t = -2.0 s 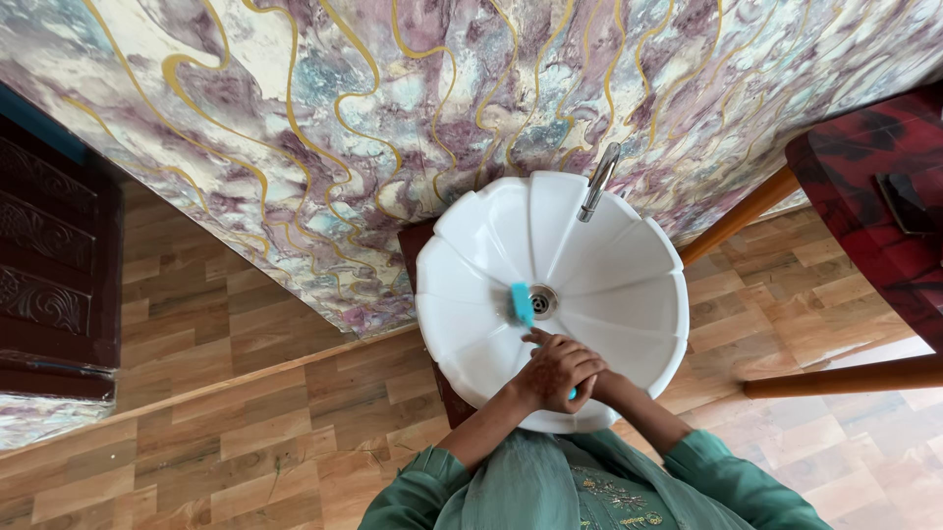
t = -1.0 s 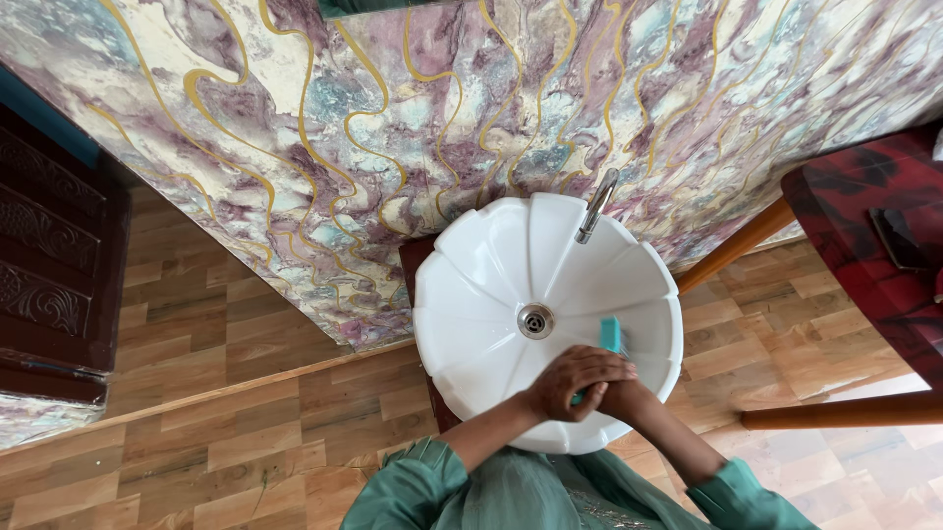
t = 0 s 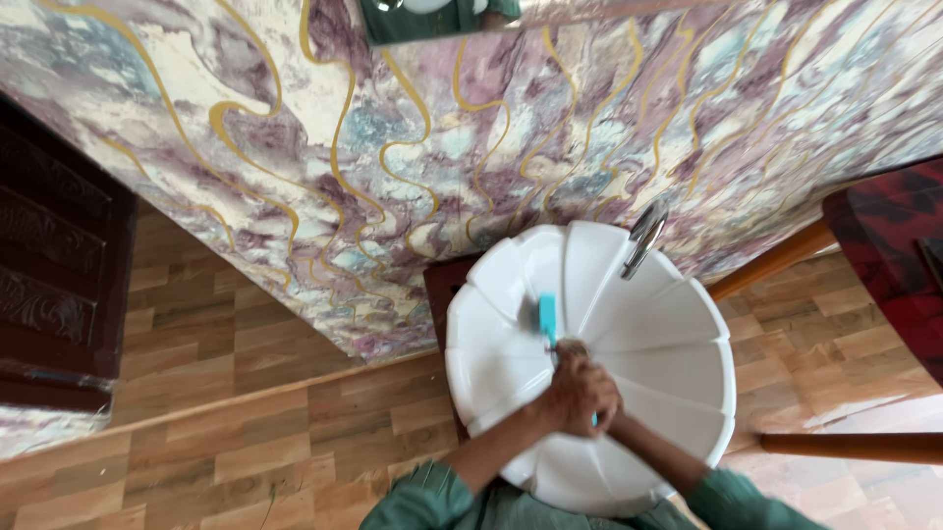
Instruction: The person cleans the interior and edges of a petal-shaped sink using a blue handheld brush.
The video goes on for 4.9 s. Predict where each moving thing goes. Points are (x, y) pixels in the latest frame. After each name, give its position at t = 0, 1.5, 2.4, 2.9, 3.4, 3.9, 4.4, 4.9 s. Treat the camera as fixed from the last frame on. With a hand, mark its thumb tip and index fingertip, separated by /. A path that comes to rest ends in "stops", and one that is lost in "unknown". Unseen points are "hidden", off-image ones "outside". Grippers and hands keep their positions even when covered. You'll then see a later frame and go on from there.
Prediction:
blue handheld scrub brush: (548, 324) (517, 373) (544, 414) (561, 363) (565, 358) (573, 372) (585, 403) (602, 393)
left hand: (600, 414)/(607, 410) (599, 458)/(601, 452) (614, 453)/(626, 456) (603, 428)/(620, 419) (624, 437)/(634, 421) (636, 443)/(642, 430) (653, 454)/(660, 434) (667, 451)/(678, 431)
right hand: (559, 377)/(554, 362) (540, 416)/(527, 406) (580, 472)/(570, 451) (567, 430)/(558, 412) (580, 431)/(574, 419) (587, 431)/(581, 415) (605, 448)/(592, 428) (617, 439)/(606, 422)

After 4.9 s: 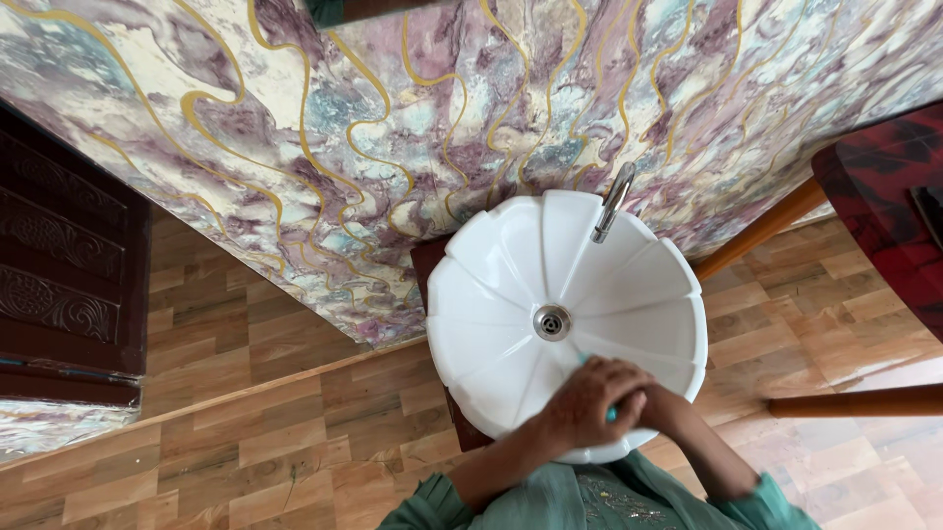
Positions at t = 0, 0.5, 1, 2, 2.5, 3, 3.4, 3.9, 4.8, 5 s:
blue handheld scrub brush: (584, 358) (596, 361) (622, 350) (556, 356) (546, 329) (535, 321) (529, 326) (534, 322) (506, 313) (528, 364)
left hand: (636, 403)/(648, 384) (631, 415)/(644, 391) (621, 399)/(641, 380) (618, 417)/(624, 399) (605, 395)/(605, 382) (604, 390)/(603, 377) (596, 398)/(593, 380) (582, 384)/(585, 374) (566, 389)/(567, 377) (575, 405)/(581, 394)
right hand: (606, 405)/(595, 389) (603, 416)/(591, 398) (602, 414)/(589, 393) (574, 414)/(564, 398) (566, 394)/(563, 384) (558, 386)/(556, 377) (546, 394)/(542, 383) (545, 387)/(540, 375) (520, 388)/(511, 371) (546, 413)/(534, 394)

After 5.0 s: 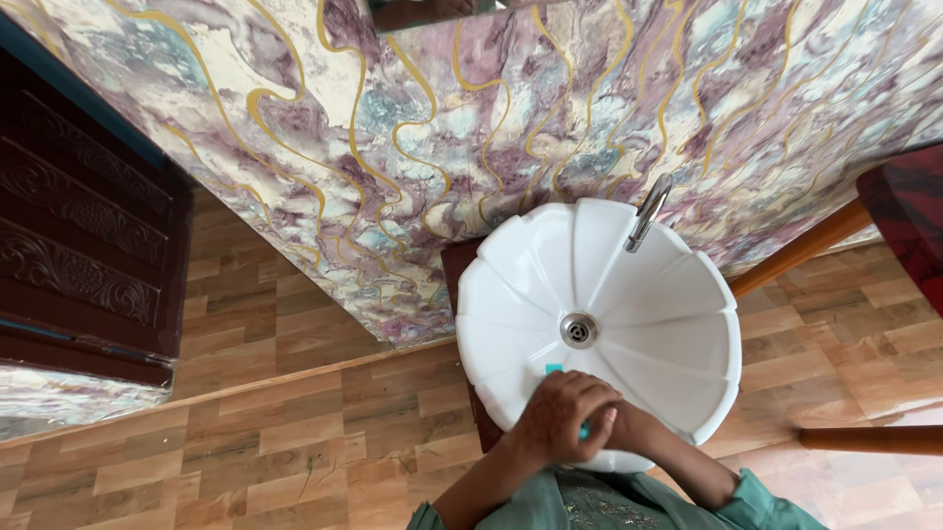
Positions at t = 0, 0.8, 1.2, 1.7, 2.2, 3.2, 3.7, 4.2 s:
blue handheld scrub brush: (554, 370) (569, 344) (563, 336) (575, 344) (564, 349) (604, 357) (614, 366) (656, 344)
left hand: (602, 413)/(609, 403) (625, 397)/(629, 384) (635, 393)/(632, 381) (654, 395)/(650, 381) (648, 414)/(647, 395) (669, 415)/(673, 392) (679, 403)/(682, 383) (678, 399)/(702, 368)
right hand: (568, 421)/(556, 401) (584, 399)/(572, 373) (590, 395)/(573, 370) (605, 394)/(593, 381) (600, 409)/(586, 384) (617, 407)/(606, 387) (624, 411)/(608, 397) (631, 398)/(614, 383)

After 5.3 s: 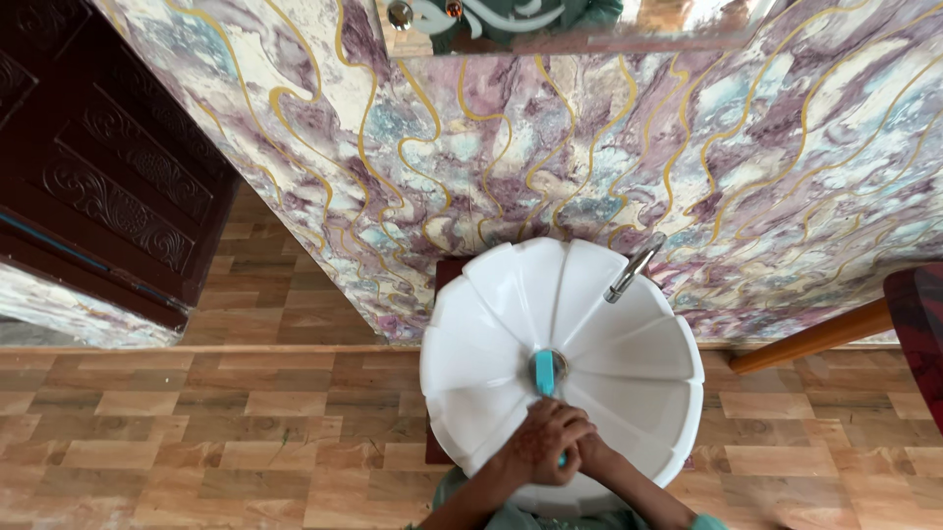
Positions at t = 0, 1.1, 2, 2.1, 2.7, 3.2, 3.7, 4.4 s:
blue handheld scrub brush: (545, 381) (483, 374) (511, 341) (514, 344) (544, 377) (551, 392) (557, 382) (624, 392)
left hand: (569, 453)/(589, 433) (533, 460)/(538, 447) (564, 425)/(566, 410) (570, 418)/(573, 406) (560, 430)/(574, 413) (568, 438)/(585, 421) (587, 438)/(606, 418) (618, 451)/(641, 424)
right hand: (546, 441)/(537, 417) (489, 446)/(488, 404) (527, 405)/(522, 382) (537, 417)/(530, 398) (548, 434)/(542, 420) (554, 447)/(541, 426) (567, 442)/(556, 421) (604, 448)/(590, 425)

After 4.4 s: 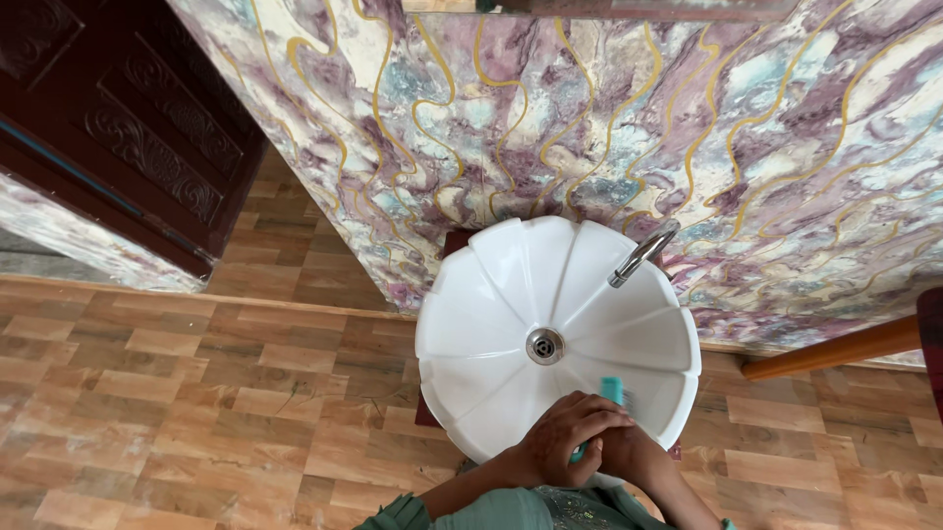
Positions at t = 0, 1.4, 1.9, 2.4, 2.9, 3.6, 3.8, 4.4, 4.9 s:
blue handheld scrub brush: (611, 392) (546, 409) (508, 381) (516, 365) (543, 356) (552, 402) (548, 367) (543, 365) (568, 386)
left hand: (589, 446)/(618, 422) (637, 473)/(617, 431) (592, 445)/(585, 431) (585, 439)/(586, 418) (577, 426)/(588, 406) (607, 467)/(612, 449) (603, 428)/(608, 412) (606, 415)/(606, 390) (657, 423)/(645, 394)
right hand: (587, 447)/(576, 422) (575, 435)/(553, 410) (528, 404)/(508, 386) (538, 405)/(525, 381) (547, 408)/(543, 395) (580, 443)/(577, 429) (569, 411)/(566, 394) (572, 409)/(560, 391) (588, 397)/(569, 379)

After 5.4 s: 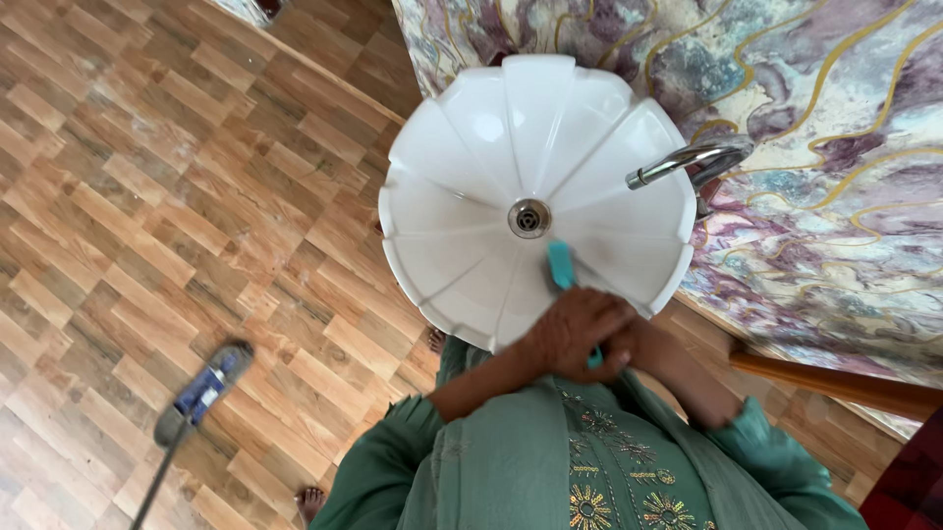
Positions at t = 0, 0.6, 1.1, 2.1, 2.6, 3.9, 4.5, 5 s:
blue handheld scrub brush: (563, 274) (604, 249) (580, 224) (541, 247) (539, 267) (585, 264) (542, 198) (520, 181)
left hand: (617, 358)/(623, 318) (620, 335)/(639, 297) (604, 308)/(617, 285) (587, 319)/(599, 294) (598, 313)/(600, 292) (677, 307)/(672, 286) (603, 285)/(607, 258) (591, 257)/(589, 235)
right hand: (586, 337)/(575, 307) (601, 289)/(589, 267) (576, 298)/(577, 263) (578, 321)/(574, 292) (562, 326)/(552, 308) (610, 307)/(588, 292) (556, 266)/(545, 236) (540, 241)/(529, 219)

